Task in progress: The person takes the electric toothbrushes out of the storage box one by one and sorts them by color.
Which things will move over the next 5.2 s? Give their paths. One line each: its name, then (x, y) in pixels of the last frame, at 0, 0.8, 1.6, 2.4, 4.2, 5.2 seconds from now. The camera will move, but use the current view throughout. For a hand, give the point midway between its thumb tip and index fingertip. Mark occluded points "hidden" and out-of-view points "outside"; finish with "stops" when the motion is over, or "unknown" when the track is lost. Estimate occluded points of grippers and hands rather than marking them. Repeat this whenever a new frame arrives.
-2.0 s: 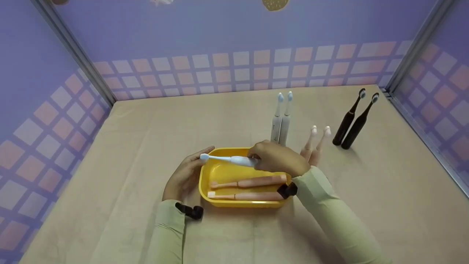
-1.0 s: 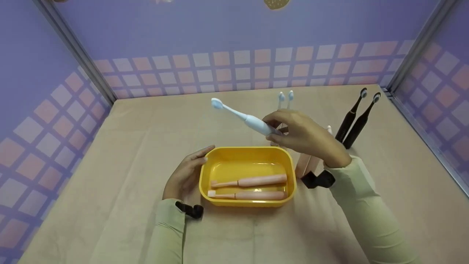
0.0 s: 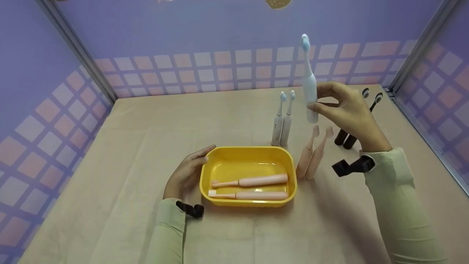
white electric toothbrush: (310, 85) (318, 97) (309, 114) (302, 121) hidden (297, 124)
right hand: (307, 96) (311, 104) (304, 116) (297, 121) unknown

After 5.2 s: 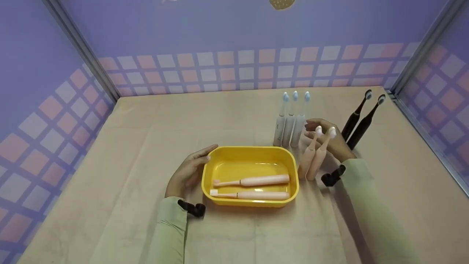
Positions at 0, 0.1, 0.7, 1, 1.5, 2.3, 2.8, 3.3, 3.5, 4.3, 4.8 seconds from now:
right hand: (303, 124) (305, 124) (311, 121) (315, 120) (322, 115) (324, 106) (314, 105) (299, 109) (294, 111) (262, 137) (255, 150)

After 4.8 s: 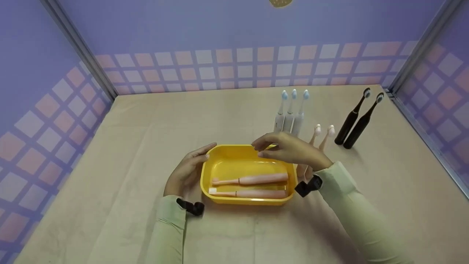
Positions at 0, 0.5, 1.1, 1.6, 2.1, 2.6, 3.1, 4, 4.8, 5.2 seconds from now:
right hand: (253, 149) (250, 157) (254, 164) (256, 168) (259, 172) (258, 174) (257, 177) (258, 180) stops

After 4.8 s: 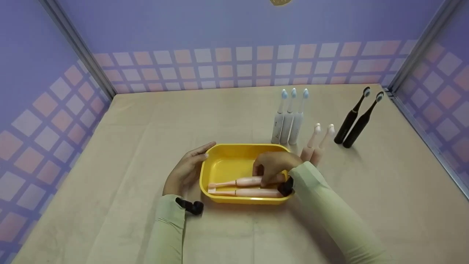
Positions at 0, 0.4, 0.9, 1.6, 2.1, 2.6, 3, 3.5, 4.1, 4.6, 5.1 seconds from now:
pink electric toothbrush: (248, 181) (248, 181) (248, 181) (247, 179) (246, 173) (243, 168) (244, 162) (252, 155) (268, 152) (286, 155) (301, 159)
right hand: (257, 180) (258, 180) (257, 181) (258, 177) (255, 172) (254, 169) (254, 164) (260, 158) (272, 157) (288, 161) (302, 166)

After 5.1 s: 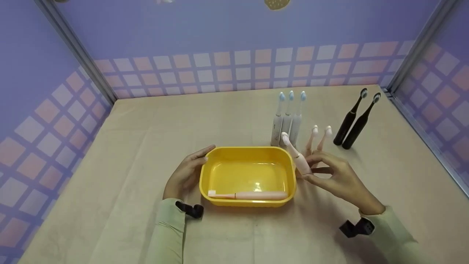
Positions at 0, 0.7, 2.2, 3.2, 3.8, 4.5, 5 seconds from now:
pink electric toothbrush: (300, 161) (323, 161) (329, 158) stops
right hand: (301, 168) (319, 165) (323, 160) (319, 160) (319, 161) (324, 155) (336, 148)

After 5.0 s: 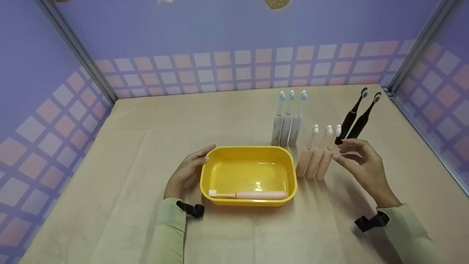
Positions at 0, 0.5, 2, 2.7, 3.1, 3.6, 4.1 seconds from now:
right hand: (337, 147) (337, 151) (277, 160) (261, 166) (256, 174) (253, 180) (252, 186)

